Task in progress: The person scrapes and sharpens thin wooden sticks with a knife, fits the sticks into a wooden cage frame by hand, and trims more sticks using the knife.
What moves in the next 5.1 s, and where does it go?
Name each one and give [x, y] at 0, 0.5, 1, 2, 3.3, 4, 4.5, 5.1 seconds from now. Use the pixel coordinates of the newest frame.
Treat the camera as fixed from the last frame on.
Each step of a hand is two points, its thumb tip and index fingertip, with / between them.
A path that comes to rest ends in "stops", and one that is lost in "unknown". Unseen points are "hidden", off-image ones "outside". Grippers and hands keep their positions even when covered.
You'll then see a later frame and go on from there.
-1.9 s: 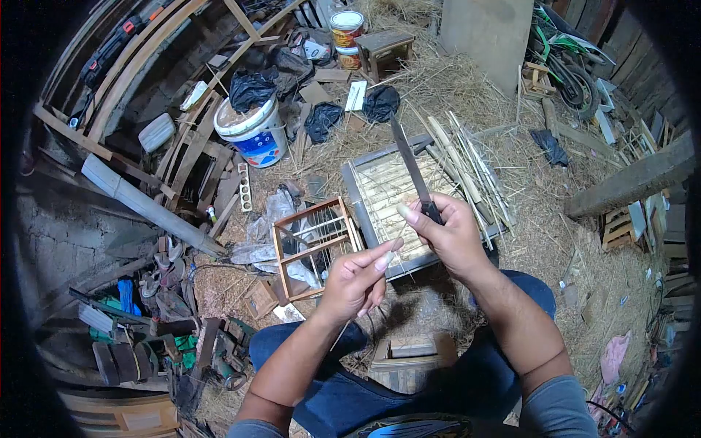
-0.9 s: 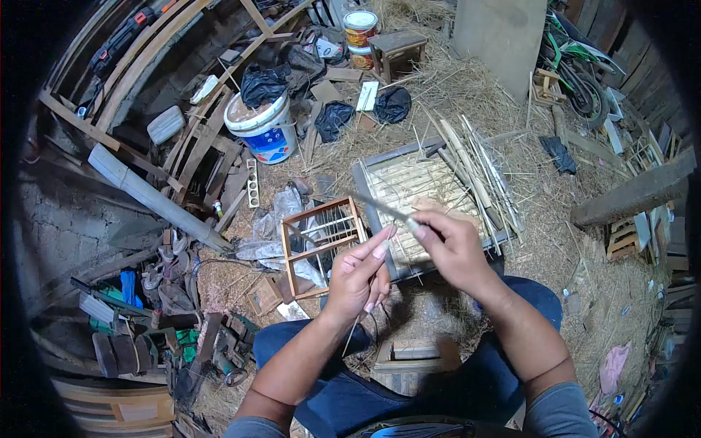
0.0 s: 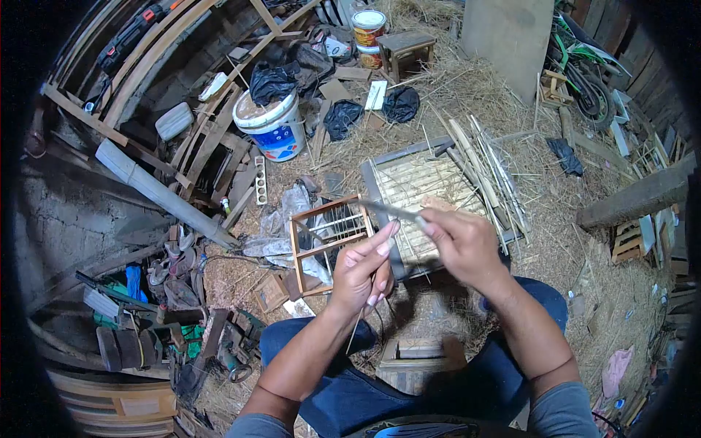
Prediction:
black-handled knife: [405, 216] [391, 226] [388, 225] [411, 210] [465, 169] [385, 245] [400, 227] [401, 223]
thin wooden stick: [369, 289] [370, 288] [367, 289] [368, 286] [390, 298] [369, 296] [371, 295] [376, 291]
left hand: [382, 243]/[398, 226] [381, 239]/[398, 233] [378, 242]/[397, 237] [383, 251]/[401, 228] [413, 269]/[424, 248] [386, 249]/[400, 231] [386, 254]/[399, 233] [393, 257]/[393, 231]
right hand: [426, 225]/[420, 213] [416, 235]/[410, 223] [414, 239]/[409, 226] [425, 228]/[420, 215] [446, 193]/[444, 213] [419, 238]/[421, 237] [420, 233]/[423, 231] [422, 227]/[427, 228]

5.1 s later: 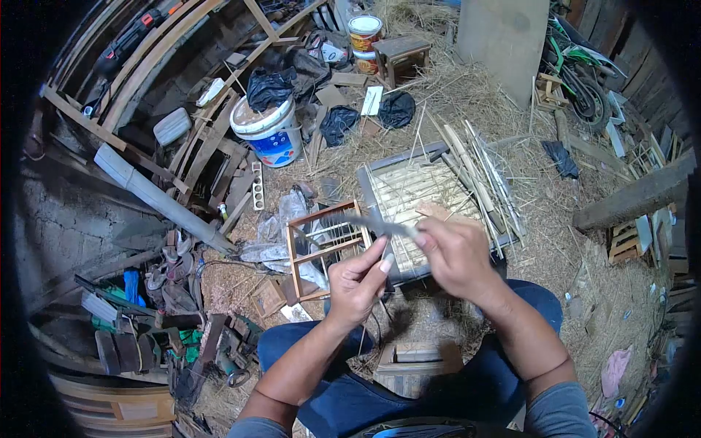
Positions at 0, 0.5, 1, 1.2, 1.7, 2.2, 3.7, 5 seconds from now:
black-handled knife: [394, 229] [407, 224] [390, 240] [392, 236] [396, 234] [431, 171] [391, 235] [382, 245]
thin wooden stick: [371, 296] [368, 300] [366, 303] [366, 304] [368, 304] [378, 302] [357, 300] [370, 300]
left hand: [387, 262]/[387, 236] [384, 266]/[398, 241] [382, 262]/[401, 241] [381, 263]/[393, 244] [385, 268]/[398, 247] [395, 267]/[411, 249] [375, 257]/[397, 232] [388, 258]/[398, 249]
right hand: [416, 233]/[420, 234] [422, 228]/[424, 229] [417, 238]/[421, 234] [413, 240]/[418, 239] [413, 239]/[421, 241] [424, 212]/[420, 205] [415, 243]/[411, 236] [410, 254]/[405, 238]

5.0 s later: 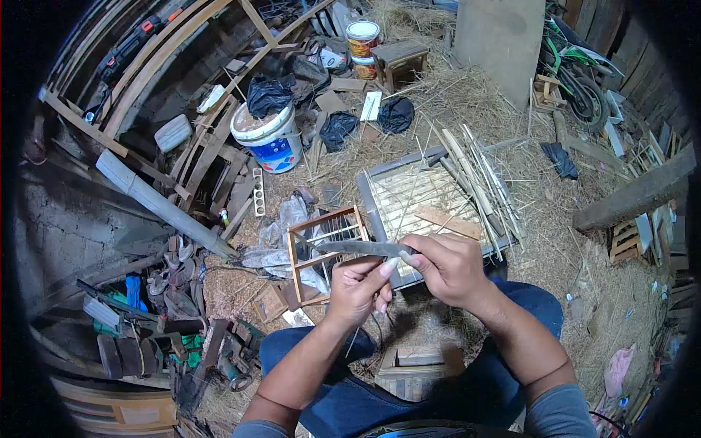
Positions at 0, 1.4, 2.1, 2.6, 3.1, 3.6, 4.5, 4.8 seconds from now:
black-handled knife: [380, 250] [383, 238] [379, 250] [428, 196] [380, 248] [383, 252] [395, 238] [408, 219]
thin wooden stick: [369, 303] [368, 303] [362, 305] [377, 305] [367, 306] [363, 312] [357, 313] [354, 307]
left hand: [387, 263]/[397, 253] [393, 258]/[395, 241] [385, 259]/[391, 242] [401, 266]/[406, 253] [391, 254]/[398, 242] [388, 257]/[397, 247] [380, 257]/[394, 246] [377, 257]/[393, 242]
right hand: [408, 258]/[403, 243] [408, 252]/[405, 234] [407, 261]/[405, 243] [416, 229]/[419, 236] [408, 251]/[410, 245] [410, 252]/[411, 248] [420, 240]/[421, 234] [427, 223]/[429, 221]

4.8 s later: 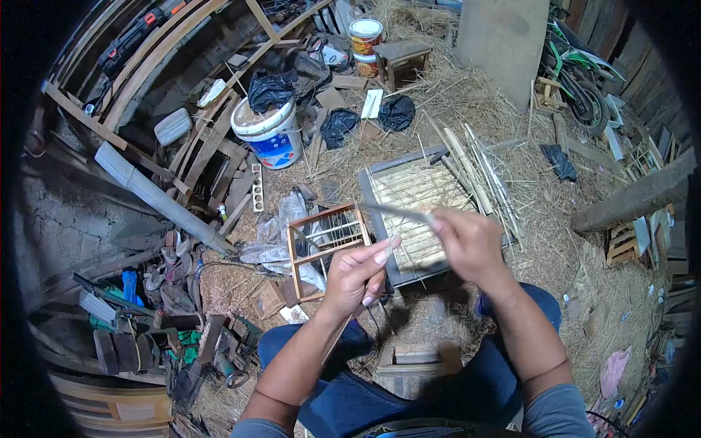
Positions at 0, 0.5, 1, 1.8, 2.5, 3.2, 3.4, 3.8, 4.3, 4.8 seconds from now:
black-handled knife: [412, 215] [388, 244] [402, 222] [394, 237] [395, 231] [416, 208] [408, 219] [386, 240] [422, 205] [391, 243]
left hand: [381, 253]/[396, 238] [387, 251]/[399, 234] [381, 255]/[398, 236] [381, 256]/[400, 233] [393, 250]/[409, 247] [393, 262]/[398, 240] [390, 260]/[395, 239] [393, 257]/[398, 237] [396, 259]/[404, 244] [386, 258]/[399, 257]
right hand: [431, 220]/[433, 217] [415, 249]/[411, 237] [425, 232]/[420, 225] [423, 235]/[420, 227] [418, 245]/[406, 227] [440, 216]/[428, 204] [430, 229]/[421, 215] [417, 247]/[410, 233] [431, 218]/[417, 207] [413, 246]/[407, 237]

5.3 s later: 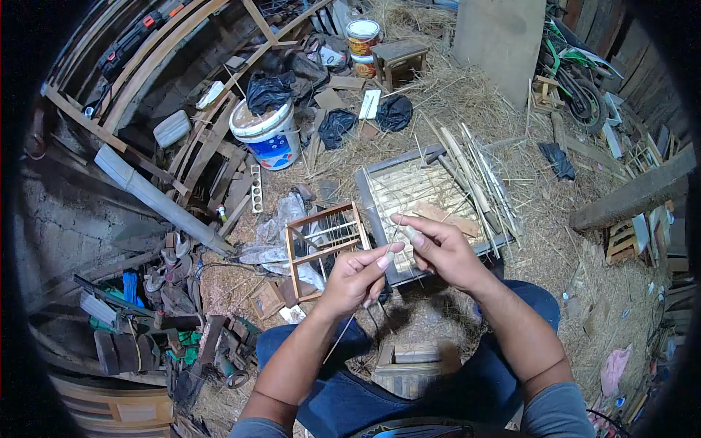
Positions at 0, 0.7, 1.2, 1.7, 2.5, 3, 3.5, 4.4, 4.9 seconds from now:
black-handled knife: [400, 223] [389, 237] [383, 245] [400, 225] [404, 213] [396, 222] [401, 210] [375, 246] [376, 247]
left hand: [387, 258]/[400, 246] [381, 250]/[393, 245] [375, 251]/[387, 237] [379, 252]/[398, 245] [372, 250]/[389, 238] [372, 249]/[387, 235] [375, 253]/[393, 238] [375, 255]/[388, 238] [373, 255]/[388, 243]
right hand: [411, 237]/[396, 219] [409, 245]/[400, 227] [406, 250]/[398, 241] [410, 237]/[395, 218] [423, 221]/[418, 213] [414, 234]/[408, 224] [419, 219]/[416, 214] [404, 251]/[398, 244] [401, 254]/[395, 244]

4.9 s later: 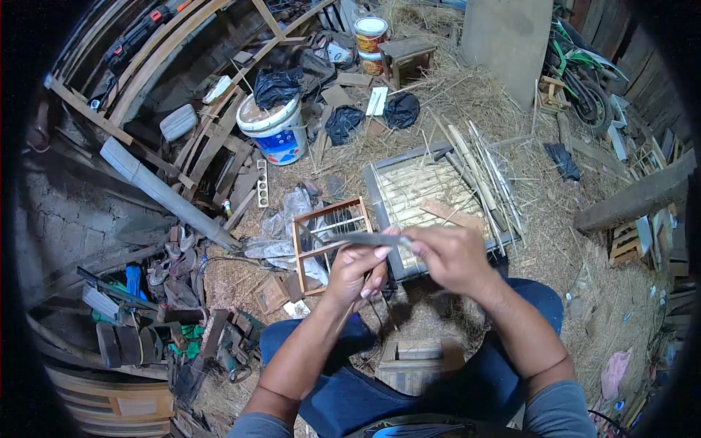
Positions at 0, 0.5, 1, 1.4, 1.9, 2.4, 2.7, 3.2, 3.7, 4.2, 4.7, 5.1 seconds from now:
black-handled knife: [386, 240] [396, 226] [383, 241] [382, 239] [384, 239] [382, 240] [394, 230] [387, 237] [404, 223] [382, 245] [400, 229] [415, 208]
right hand: [410, 247]/[405, 237] [412, 231]/[401, 210] [410, 246]/[404, 238] [410, 245]/[406, 236] [411, 244]/[407, 236] [410, 245]/[406, 237] [420, 233]/[418, 225] [412, 245]/[411, 237] [425, 228]/[425, 222] [409, 252]/[409, 243] [425, 232]/[422, 225] [437, 217]/[435, 209]

